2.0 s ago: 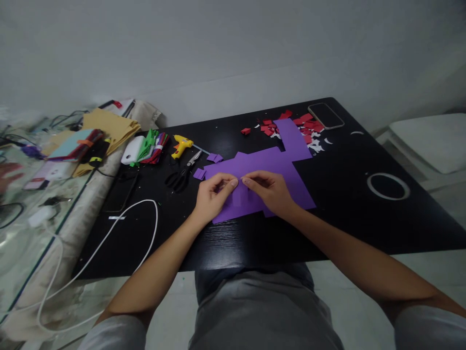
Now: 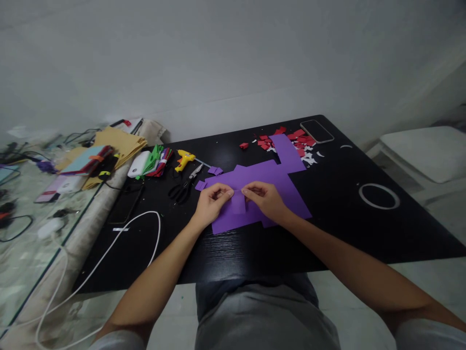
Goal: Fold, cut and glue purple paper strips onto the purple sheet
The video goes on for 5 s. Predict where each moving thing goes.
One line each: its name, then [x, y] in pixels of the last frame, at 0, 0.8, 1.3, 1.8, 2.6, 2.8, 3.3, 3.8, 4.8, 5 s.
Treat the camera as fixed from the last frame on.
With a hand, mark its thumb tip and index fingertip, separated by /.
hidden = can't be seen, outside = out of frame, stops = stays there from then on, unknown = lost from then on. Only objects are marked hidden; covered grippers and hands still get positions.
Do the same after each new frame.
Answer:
folded purple paper strip: [238, 201] [239, 196] [237, 194] [238, 194] [242, 199] [240, 200] [240, 192] [239, 198] [240, 192] [240, 194]

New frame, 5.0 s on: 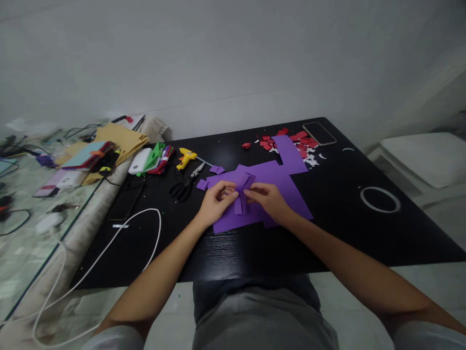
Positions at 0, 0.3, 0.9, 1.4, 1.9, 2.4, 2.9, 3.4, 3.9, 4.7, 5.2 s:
folded purple paper strip: [242, 193] [242, 199] [242, 204] [244, 204] [243, 205] [240, 199] [241, 197] [240, 185] [241, 190] [240, 204] [241, 198]

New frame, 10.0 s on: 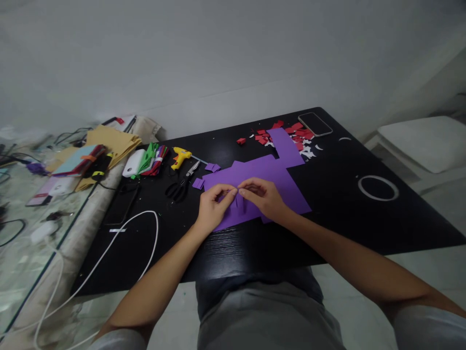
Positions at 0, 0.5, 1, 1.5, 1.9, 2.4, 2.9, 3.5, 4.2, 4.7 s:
folded purple paper strip: [238, 198] [239, 198] [239, 197] [239, 196] [238, 197] [238, 198] [237, 195] [233, 197] [234, 183] [236, 196]
left hand: [236, 191]/[236, 192] [235, 192]/[235, 193] [238, 191]/[235, 189] [238, 189]/[236, 191] [237, 189]/[235, 190] [236, 188]/[233, 190] [231, 190]/[235, 187] [236, 189]/[232, 187] [232, 188]/[223, 180] [234, 188]/[226, 182]
right hand: [238, 190]/[239, 190] [239, 191]/[240, 191] [240, 188]/[242, 189] [239, 188]/[241, 190] [238, 190]/[240, 191] [238, 187]/[241, 194] [242, 182]/[242, 185] [239, 189]/[238, 184] [238, 193]/[239, 175] [237, 196]/[238, 185]

